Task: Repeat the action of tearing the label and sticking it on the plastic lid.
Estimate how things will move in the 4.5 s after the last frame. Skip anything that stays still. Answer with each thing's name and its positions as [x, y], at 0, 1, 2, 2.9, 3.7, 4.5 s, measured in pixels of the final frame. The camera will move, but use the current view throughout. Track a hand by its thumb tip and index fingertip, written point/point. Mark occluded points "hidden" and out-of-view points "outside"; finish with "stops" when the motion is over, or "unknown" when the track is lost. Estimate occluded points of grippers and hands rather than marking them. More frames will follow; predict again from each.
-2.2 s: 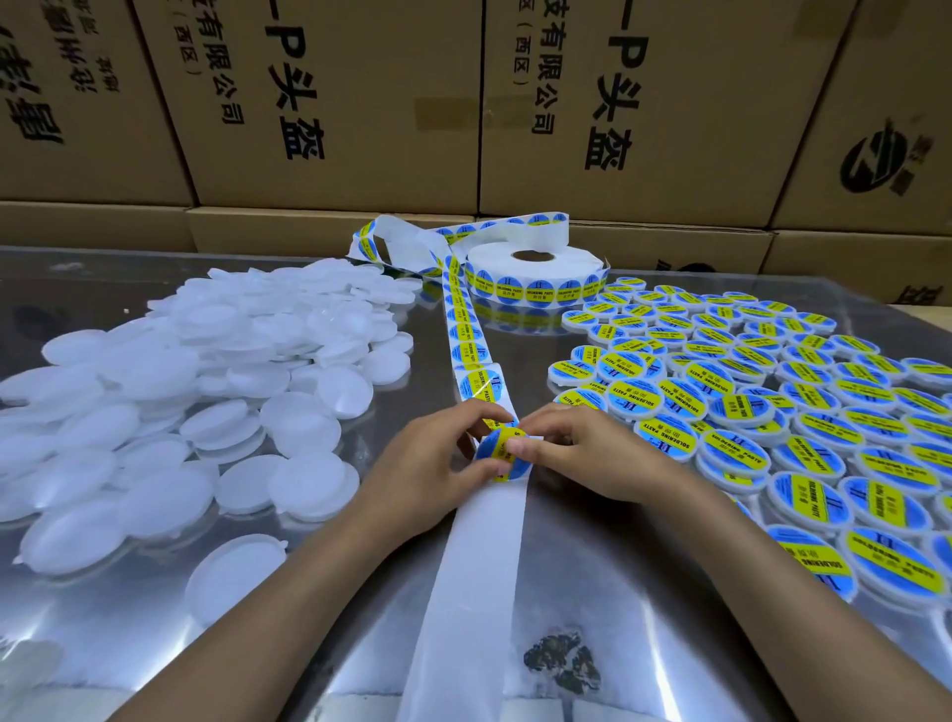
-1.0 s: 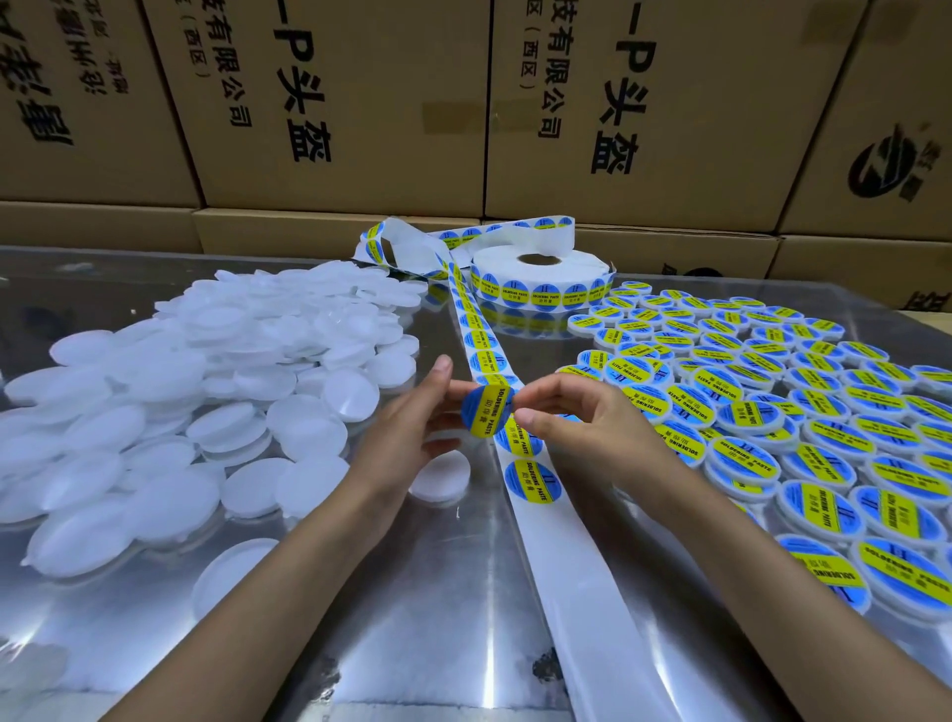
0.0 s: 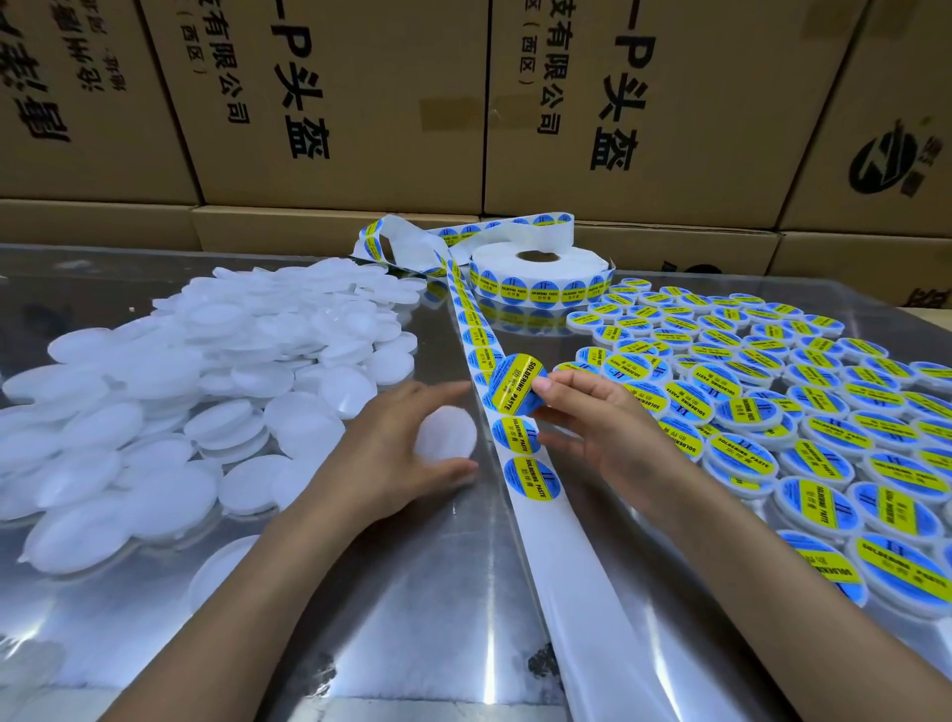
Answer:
round blue and yellow label: [515, 384] [493, 427] [495, 411] [524, 417] [643, 396] [648, 397]
round white plastic lid: [445, 436] [487, 430] [492, 412] [523, 418] [643, 399] [648, 400]
round white plastic lid: [347, 392] [347, 392] [347, 392] [347, 392] [345, 391] [439, 422]
left hand: [482, 463]/[475, 379] [524, 467]/[491, 330] [527, 449]/[482, 322] [540, 443]/[532, 378] [416, 425]/[372, 420] [447, 419]/[440, 426]
right hand: [526, 385]/[528, 396] [504, 417]/[518, 430] [463, 441]/[486, 375] [533, 364]/[483, 404] [627, 386]/[686, 363] [508, 481]/[503, 427]

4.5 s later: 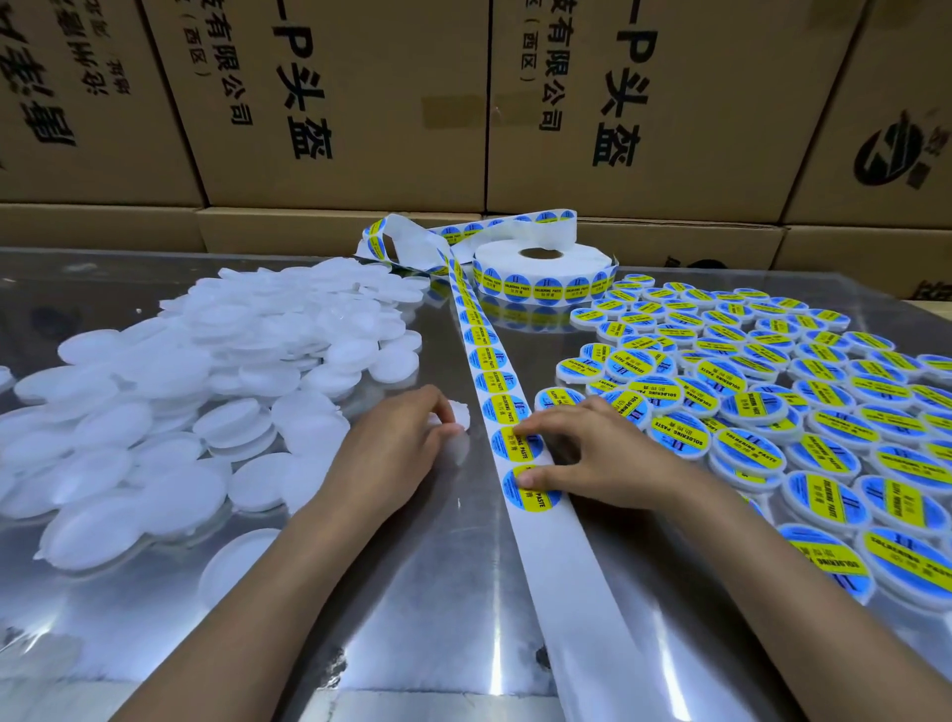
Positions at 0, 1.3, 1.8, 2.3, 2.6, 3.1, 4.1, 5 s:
round blue and yellow label: [531, 488] [508, 445] [508, 460] [523, 384] [518, 391] [506, 413] [499, 422] [517, 432]
round white plastic lid: [445, 418] hidden hidden [431, 461] [419, 452] [482, 425] [495, 424] [516, 434]
round blue and yellow label: [518, 444] [495, 404] [500, 421] [502, 438] stops
round blue and yellow label: [506, 409] [490, 378] [494, 399] stops
round blue and yellow label: [495, 383] [484, 357] [489, 376] stops
left hand: [452, 415]/[446, 423] [523, 472]/[508, 440] [526, 484]/[520, 449] [486, 487]/[474, 391] [442, 483]/[430, 427] [516, 464]/[498, 382] [541, 460]/[506, 385] [566, 468]/[530, 402]
right hand: [514, 477]/[508, 423] [502, 445]/[504, 415] [495, 452]/[516, 452] [556, 367]/[545, 380] [547, 379]/[542, 387] [526, 398]/[511, 405] [501, 406]/[507, 411] [500, 380]/[478, 434]

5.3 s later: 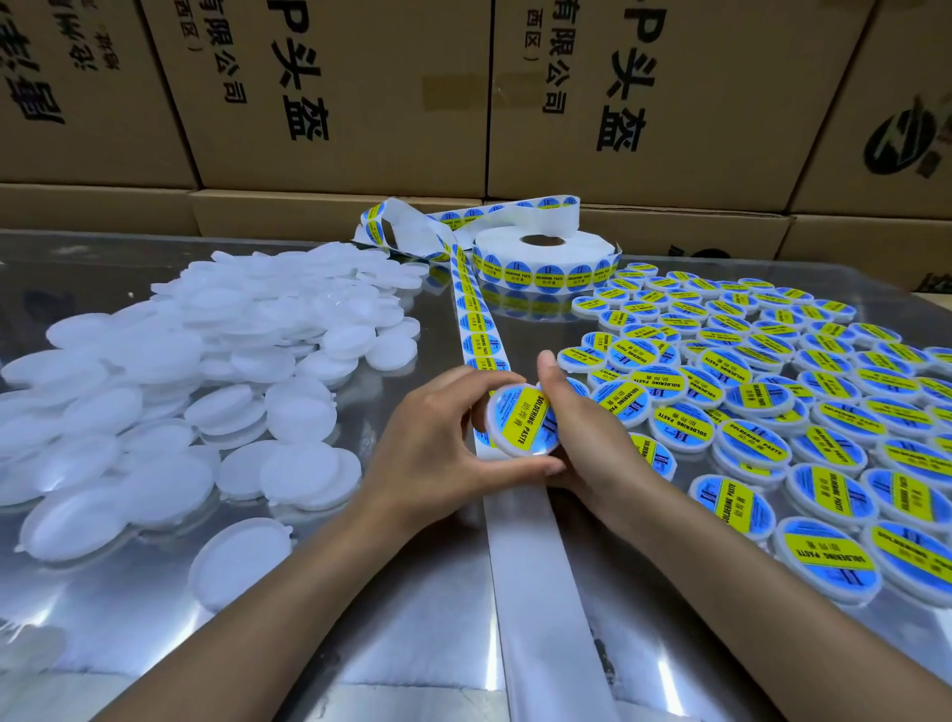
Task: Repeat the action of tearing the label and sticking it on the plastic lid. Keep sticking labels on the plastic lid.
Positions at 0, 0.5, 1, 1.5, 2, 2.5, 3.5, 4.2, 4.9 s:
round blue and yellow label: [525, 418] [585, 385] [601, 378] [601, 378] [601, 378] hidden hidden hidden hidden
round white plastic lid: [522, 420] [585, 387] [601, 381] [601, 381] [601, 381] hidden hidden hidden hidden
round blue and yellow label: [502, 428] [502, 428] [517, 459] [508, 445] [509, 448] [535, 411] [506, 387] [505, 408] [501, 395]
round white plastic lid: hidden hidden hidden hidden hidden hidden [476, 402] [502, 409] [499, 399]
round blue and yellow label: [491, 392] [491, 392] [505, 418] [498, 413] [498, 413] [494, 422] hidden hidden hidden
round blue and yellow label: [486, 365] [486, 365] [494, 388] [489, 388] [490, 392] [487, 390] hidden hidden hidden
left hand: [566, 460]/[530, 381] [519, 457]/[501, 401] [528, 469]/[511, 441] [519, 461]/[513, 400] [523, 465]/[505, 440] [507, 444]/[494, 415] [505, 434]/[485, 352] [536, 449]/[510, 368] [537, 430]/[501, 357]
right hand: [521, 356]/[488, 415] [580, 379]/[596, 392] [590, 374]/[602, 349] [507, 456]/[502, 408] [495, 448]/[508, 436] [546, 344]/[529, 395] [532, 375]/[512, 377] [517, 387]/[513, 395] [501, 379]/[511, 352]

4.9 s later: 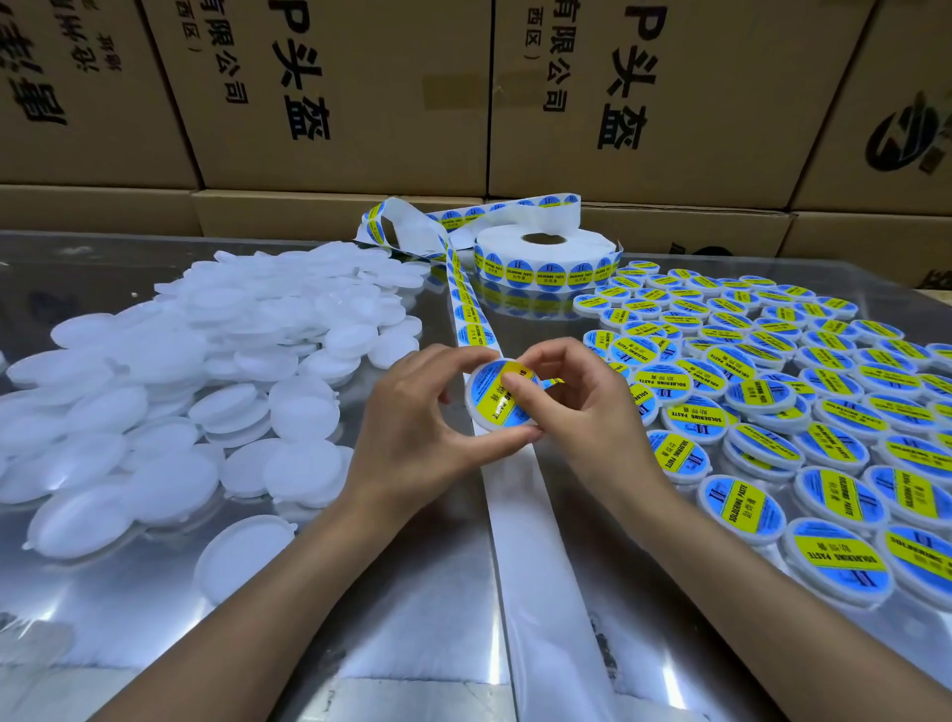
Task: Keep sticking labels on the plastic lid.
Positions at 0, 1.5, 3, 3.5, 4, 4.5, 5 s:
round blue and yellow label: [503, 393] [565, 375] [554, 353] stops
round white plastic lid: [501, 396] [565, 376] [554, 357] stops
round blue and yellow label: hidden [497, 417] [503, 437] [506, 457] [506, 441] [541, 414] [517, 386]
round white plastic lid: [305, 415] [305, 415] [451, 446] [456, 459] [456, 459] [456, 459] [434, 431]
round blue and yellow label: hidden [489, 387] [493, 402] [497, 422] [491, 394] [500, 422] [494, 421]
left hand: [539, 427]/[503, 355] [486, 422]/[421, 355] [452, 390]/[444, 412] [522, 490]/[510, 413] [521, 472]/[508, 431] [526, 526]/[514, 415] [465, 463]/[422, 414]
right hand: [503, 377]/[513, 350] [565, 358]/[579, 374] [519, 419]/[506, 414] [499, 463]/[494, 412] [496, 447]/[499, 423] [555, 338]/[540, 399] [538, 375]/[527, 373]

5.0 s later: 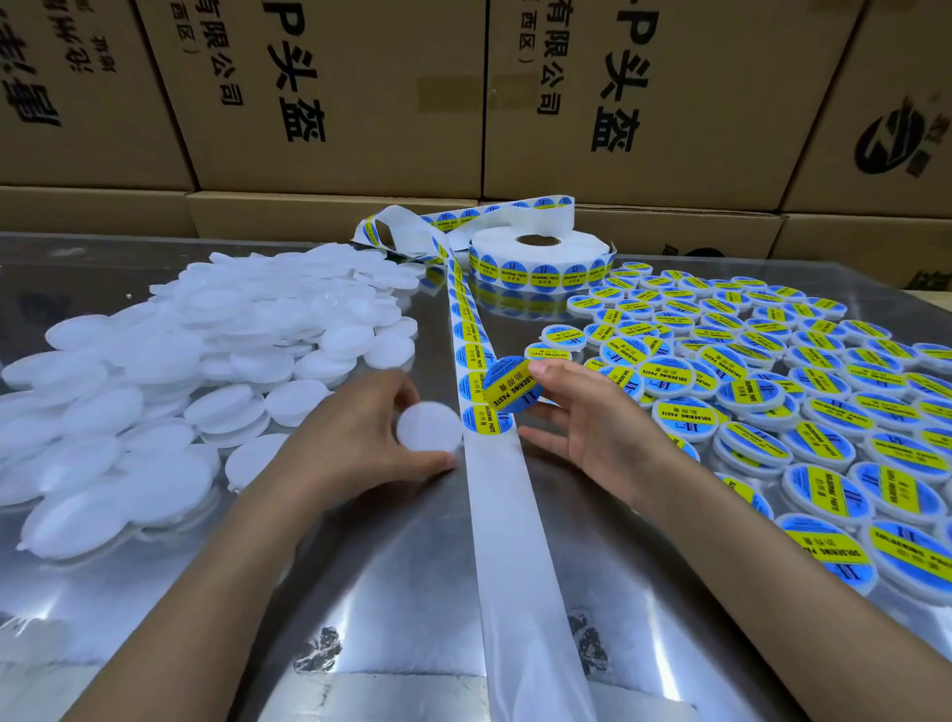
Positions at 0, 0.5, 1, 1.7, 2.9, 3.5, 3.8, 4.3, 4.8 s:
round blue and yellow label: [510, 386] [506, 399] [504, 406] [502, 405] [535, 379] [551, 382] [559, 384] stops
round white plastic lid: [428, 430] [490, 406] [500, 408] [501, 406] [535, 380] [551, 384] [559, 387] stops
round blue and yellow label: [488, 420] [488, 420] [488, 420] [488, 420] [488, 420] [488, 420] [493, 440] [496, 450] [496, 440]
round white plastic lid: [297, 400] [297, 400] [297, 400] [297, 400] [297, 400] [309, 404] [419, 416] [416, 409] [416, 409]
left hand: [459, 462]/[417, 414] [515, 441]/[487, 373] [527, 446]/[495, 377] [528, 436]/[498, 374] [480, 395]/[430, 350] [408, 412]/[359, 403] [447, 414]/[431, 398] [513, 465]/[494, 398] [513, 460]/[499, 431]
right hand: [531, 374]/[520, 373] [520, 383]/[509, 390] [512, 387]/[505, 397] [489, 390]/[502, 339] [542, 372]/[550, 391] [525, 407]/[511, 390] [512, 415]/[497, 404] [498, 457]/[487, 399] [488, 449]/[487, 420]

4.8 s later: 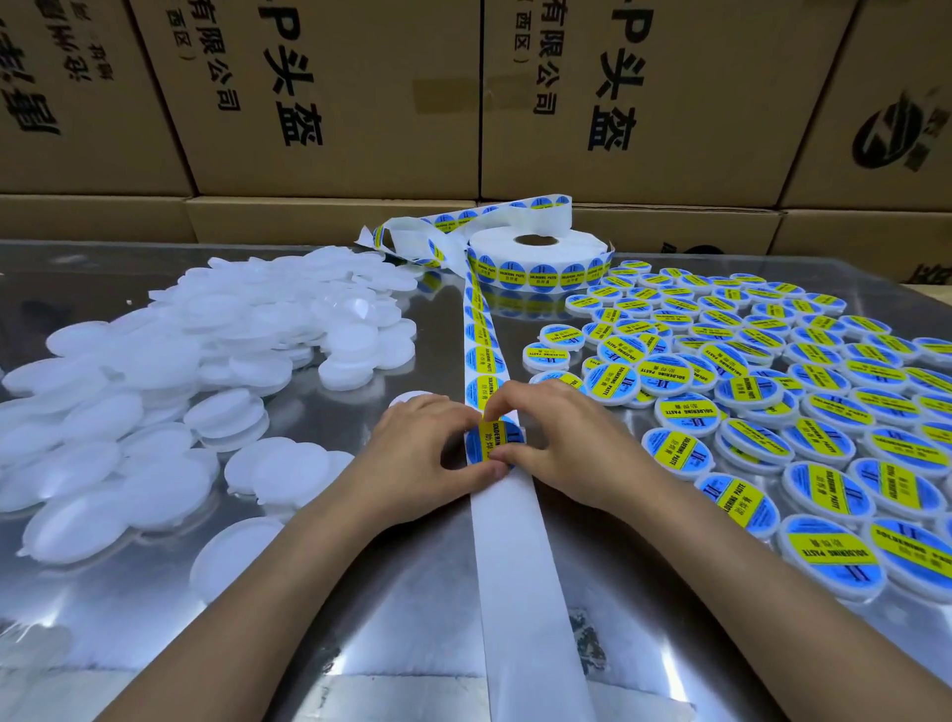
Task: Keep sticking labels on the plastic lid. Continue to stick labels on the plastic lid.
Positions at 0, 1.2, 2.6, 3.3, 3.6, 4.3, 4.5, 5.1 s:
round blue and yellow label: [494, 441] [515, 376] [496, 397] [521, 404] [525, 408] [596, 381] [598, 386] [607, 383]
round white plastic lid: [415, 408] [437, 411] [493, 399] [519, 406] [523, 409] [596, 384] [598, 389] [607, 386]
left hand: [511, 460]/[497, 432] [463, 432]/[437, 362] [526, 439]/[483, 336] [548, 453]/[499, 338] [560, 459]/[509, 338] [466, 427]/[453, 400] [458, 423]/[451, 412] [446, 386]/[441, 402]
right hand: [486, 449]/[485, 420] [530, 358]/[518, 360] [498, 382]/[504, 355] [496, 371]/[496, 417] [537, 347]/[491, 394] [574, 385]/[617, 368] [573, 380]/[627, 367] [500, 420]/[490, 407]

